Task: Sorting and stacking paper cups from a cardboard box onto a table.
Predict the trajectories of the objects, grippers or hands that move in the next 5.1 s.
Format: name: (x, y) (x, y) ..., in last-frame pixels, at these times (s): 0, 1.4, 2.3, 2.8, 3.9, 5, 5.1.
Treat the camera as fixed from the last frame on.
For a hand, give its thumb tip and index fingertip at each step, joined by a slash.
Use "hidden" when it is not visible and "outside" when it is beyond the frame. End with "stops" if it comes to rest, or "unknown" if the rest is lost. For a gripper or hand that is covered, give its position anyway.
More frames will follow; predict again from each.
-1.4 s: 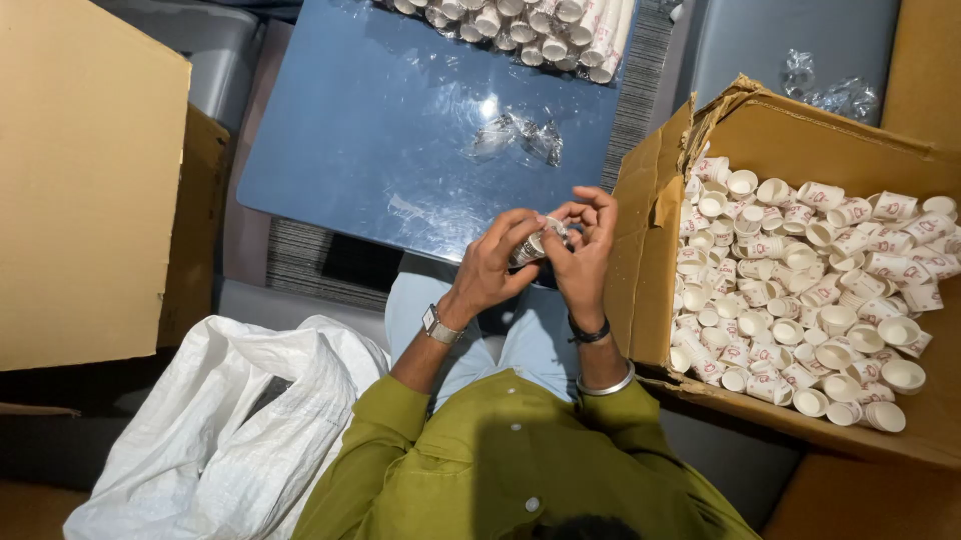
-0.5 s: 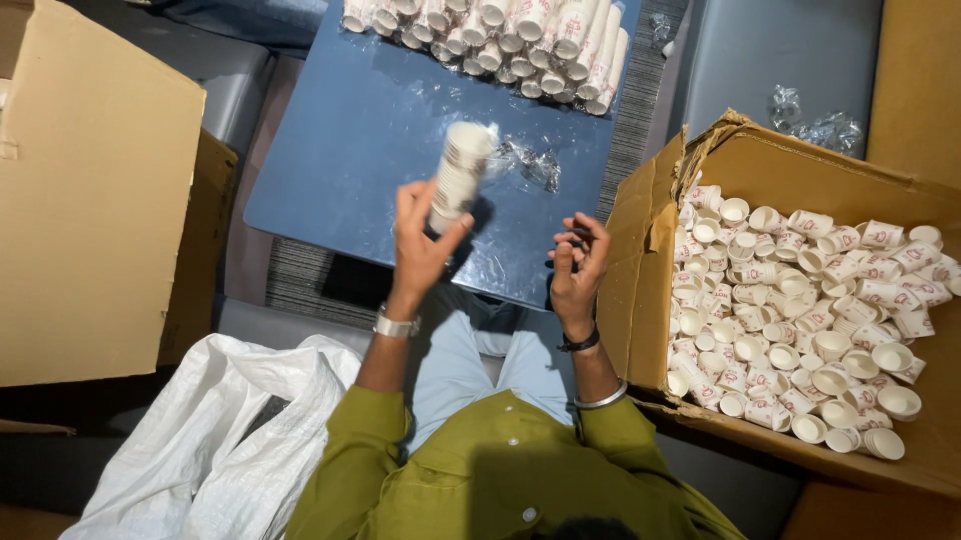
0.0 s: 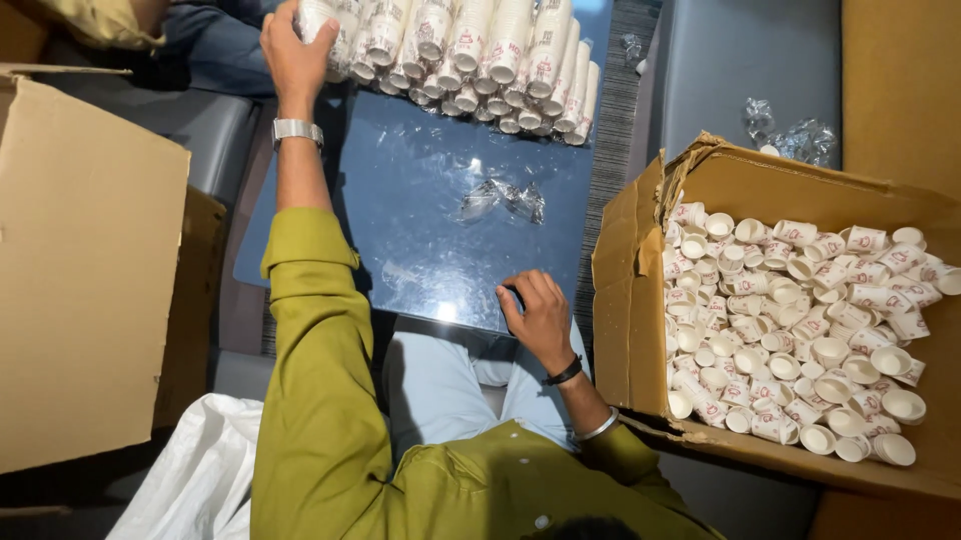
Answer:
plastic-wrapped sleeve of paper cups: (318, 27) (327, 52) stops
handful of paper cups: hidden hidden hidden (686, 340) (478, 270) (466, 267) (468, 267)
left hand: (335, 24)/(302, 4) (503, 287)/(487, 258) (510, 305)/(500, 284) (510, 305)/(500, 285) (481, 271)/(469, 235) (478, 261)/(463, 241) (480, 262)/(465, 242)
right hand: (500, 289)/(507, 286) (581, 360)/(582, 351) (678, 371)/(681, 321) (677, 361)/(671, 340) (474, 291)/(467, 265) (500, 285)/(512, 272) (499, 287)/(511, 277)

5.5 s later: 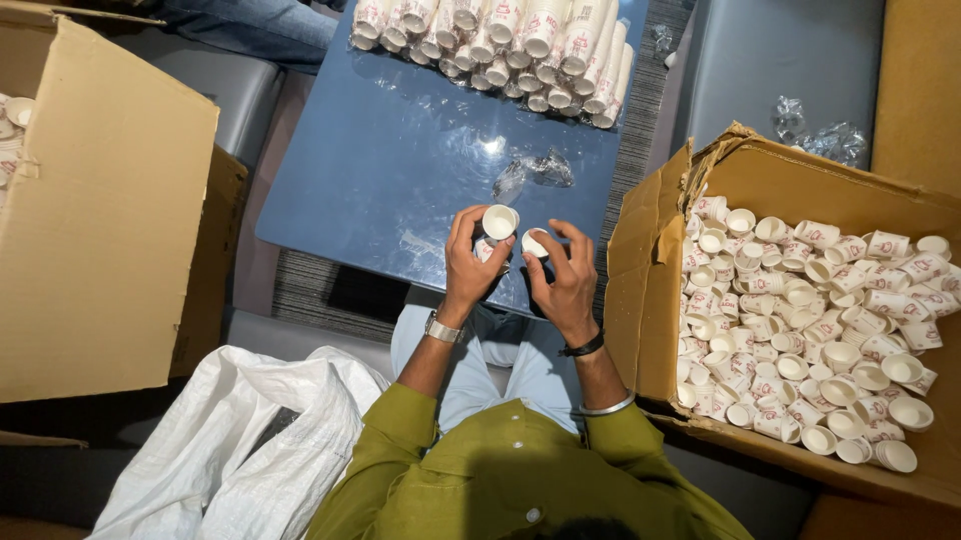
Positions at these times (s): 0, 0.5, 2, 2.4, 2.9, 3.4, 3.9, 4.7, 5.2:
handful of paper cups: (494, 235) (490, 253) (486, 261) (490, 235) (485, 240) (492, 240) (488, 240) (503, 243) (531, 243)
white printed paper cup: (500, 222) (537, 227) hidden hidden hidden hidden hidden hidden hidden
white printed paper cup: hidden hidden hidden hidden (516, 231) (536, 244) (537, 231) hidden hidden
left hand: (511, 236)/(494, 212) (495, 240)/(487, 203) (469, 225)/(495, 221) (496, 248)/(500, 218) (497, 245)/(497, 219) (498, 246)/(500, 218) (498, 247)/(502, 218) (483, 258)/(504, 222) (492, 239)/(507, 223)
right hand: (526, 255)/(534, 233) (543, 245)/(541, 234) (500, 262)/(502, 252) (513, 248)/(515, 239) (530, 245)/(530, 234) (535, 259)/(532, 245) (551, 246)/(552, 238) (508, 261)/(509, 251) (537, 265)/(530, 244)

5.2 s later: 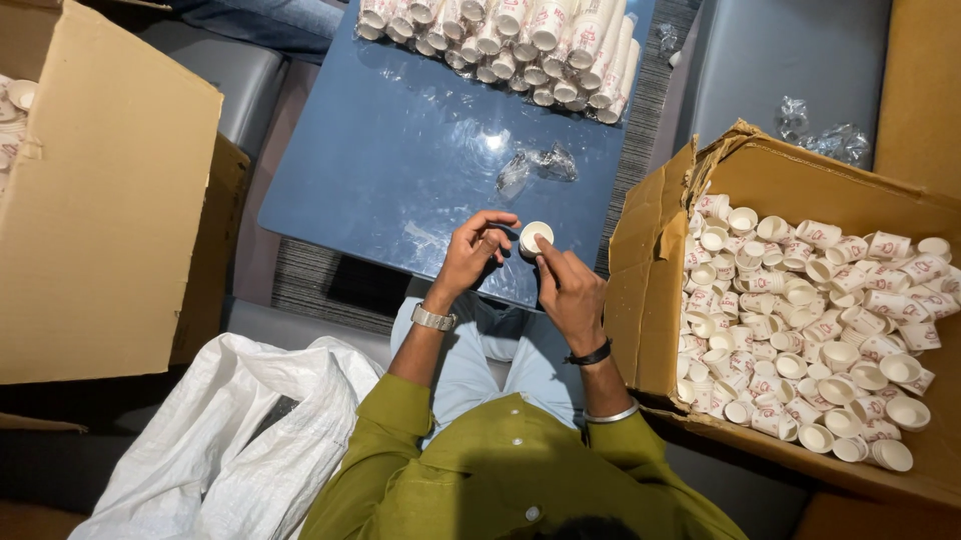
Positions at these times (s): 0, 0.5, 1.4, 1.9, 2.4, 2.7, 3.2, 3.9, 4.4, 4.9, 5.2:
handful of paper cups: hidden hidden (714, 315) (758, 310) (735, 315) (549, 270) (488, 230) (488, 232) (477, 228) (481, 226) (484, 232)
left hand: (497, 233)/(512, 218) (500, 219)/(517, 216) (504, 209)/(521, 212) (507, 213)/(524, 214) (561, 257)/(563, 215) (542, 240)/(541, 198) (466, 202)/(469, 187) (468, 195)/(487, 186) (462, 192)/(485, 181) (468, 194)/(483, 180) (480, 200)/(484, 185)
right hand: (542, 260)/(536, 240) (739, 268)/(749, 251) (702, 341)/(722, 296) (759, 322)/(750, 302) (750, 358)/(725, 310) (537, 301)/(534, 252) (503, 255)/(500, 195) (521, 179)/(531, 145) (491, 196)/(488, 164) (506, 200)/(515, 179) (510, 208)/(491, 191)

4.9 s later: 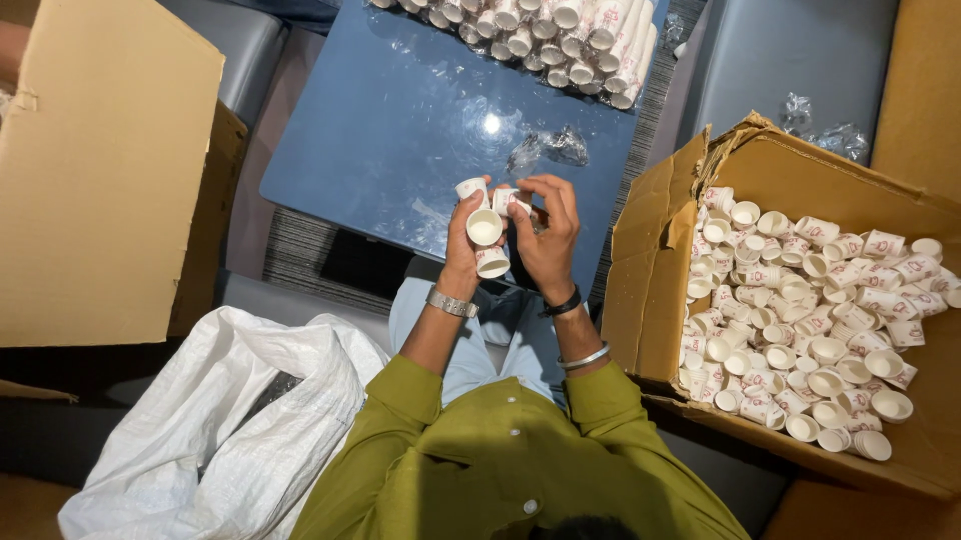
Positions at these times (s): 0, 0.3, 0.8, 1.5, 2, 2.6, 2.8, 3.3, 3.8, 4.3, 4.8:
white printed paper cup: hidden hidden hidden (502, 198) (522, 195) (548, 213) (550, 211) (550, 211) (550, 211) hidden hidden
white printed paper cup: hidden hidden hidden hidden hidden hidden hidden hidden (517, 222) (554, 206) (551, 203)
left hand: (473, 192)/(489, 178) (484, 198)/(488, 183) (480, 191)/(477, 176) (476, 192)/(479, 175) (494, 199)/(493, 178) stops
right hand: (513, 202)/(523, 182) (517, 211)/(499, 192) (515, 203)/(519, 201) (570, 245)/(555, 225) (533, 214)/(537, 208) (567, 241)/(552, 219) (514, 243)/(522, 227) (507, 246)/(510, 238) (515, 242)/(521, 238) (559, 223)/(560, 217) (502, 241)/(509, 235)

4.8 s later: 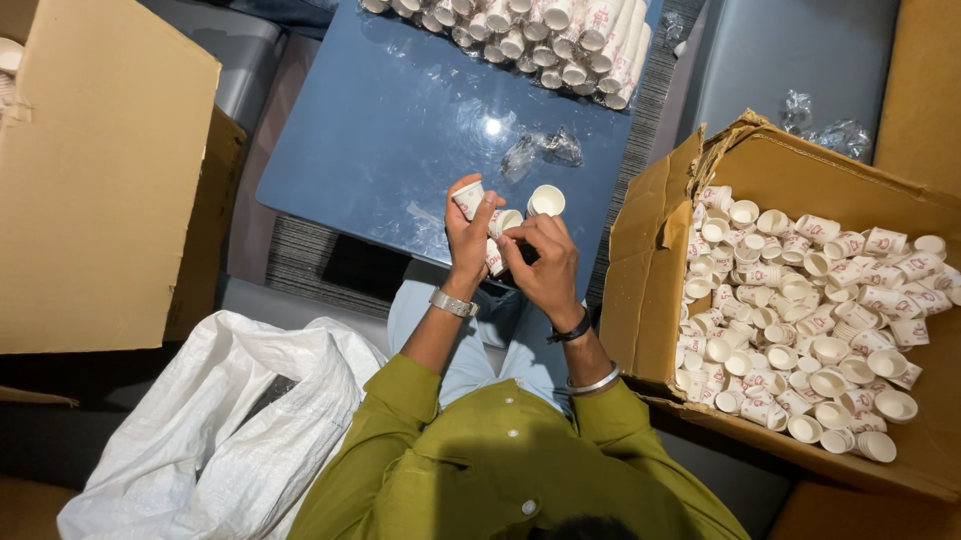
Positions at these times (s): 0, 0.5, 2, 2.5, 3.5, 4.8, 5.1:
handful of paper cups: (488, 225) (489, 226) (496, 237) (497, 263) (448, 210) (475, 210) (464, 204)
white printed paper cup: hidden (467, 199) (496, 208) (553, 185) (550, 187) (550, 187) hidden
white printed paper cup: hidden hidden hidden hidden hidden (480, 250) (556, 197)
left hand: (490, 194)/(479, 177) (487, 195)/(478, 177) (474, 215)/(510, 178) (472, 202)/(504, 188) (527, 197)/(514, 196) (466, 198)/(459, 193) (448, 190)/(448, 189)
right hand: (498, 240)/(505, 234) (568, 214)/(564, 201) (545, 209)/(548, 205) (560, 194)/(564, 192) (509, 236)/(514, 221) (475, 270)/(493, 243) (555, 213)/(559, 214)

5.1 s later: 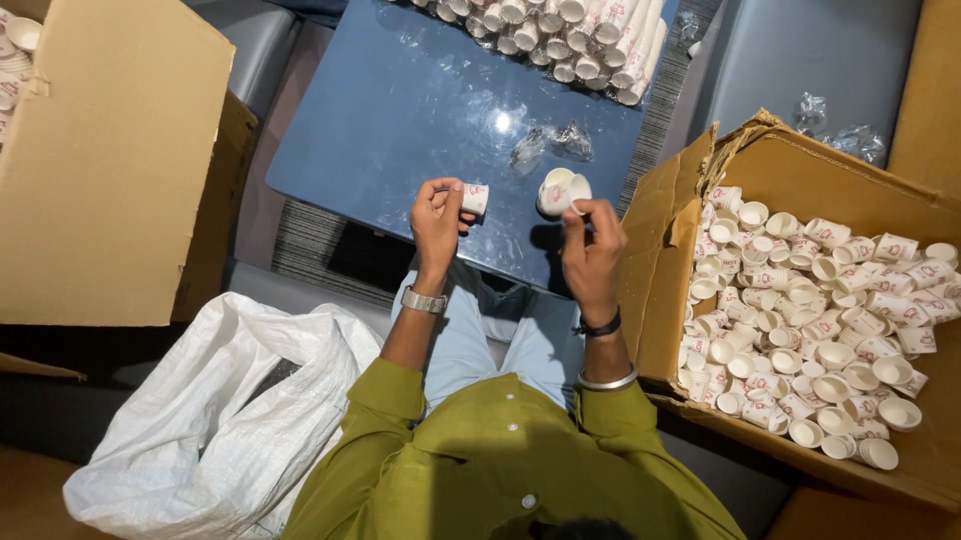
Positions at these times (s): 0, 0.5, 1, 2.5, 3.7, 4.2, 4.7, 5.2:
handful of paper cups: (473, 198) (475, 201) (533, 203) hidden hidden hidden hidden hidden
handful of paper cups: hidden hidden hidden hidden hidden (721, 278) (743, 289) (818, 273)
left hand: (458, 184)/(457, 182) (458, 186)/(459, 183) (509, 208)/(502, 179) (489, 185)/(484, 196) (516, 179)/(512, 187) (511, 179)/(511, 188) (513, 179)/(512, 187) (521, 199)/(522, 202)
right hand: (564, 210)/(568, 211) (550, 212)/(564, 203) (552, 215)/(553, 211) (532, 225)/(549, 180) (724, 299)/(749, 254) (725, 286)/(719, 266) (737, 289)/(730, 271) (820, 299)/(823, 265)

